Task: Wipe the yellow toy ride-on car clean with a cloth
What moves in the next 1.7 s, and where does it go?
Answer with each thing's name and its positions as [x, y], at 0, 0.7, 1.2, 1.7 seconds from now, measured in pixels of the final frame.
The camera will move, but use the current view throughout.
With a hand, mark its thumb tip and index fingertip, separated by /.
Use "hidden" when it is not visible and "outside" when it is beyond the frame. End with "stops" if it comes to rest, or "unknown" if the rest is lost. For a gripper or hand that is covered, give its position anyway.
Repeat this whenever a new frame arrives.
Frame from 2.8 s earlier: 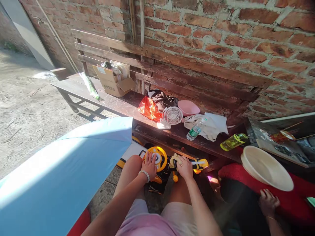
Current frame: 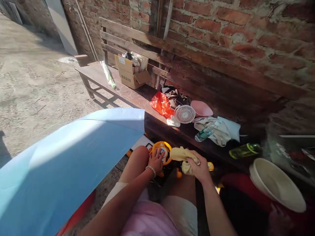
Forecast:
pale yellow cloth: [183, 157] [196, 159] [187, 162] [162, 143]
right hand: [187, 157]/[184, 154] [198, 159]/[199, 160] [187, 155]/[186, 159] [166, 146]/[165, 143]

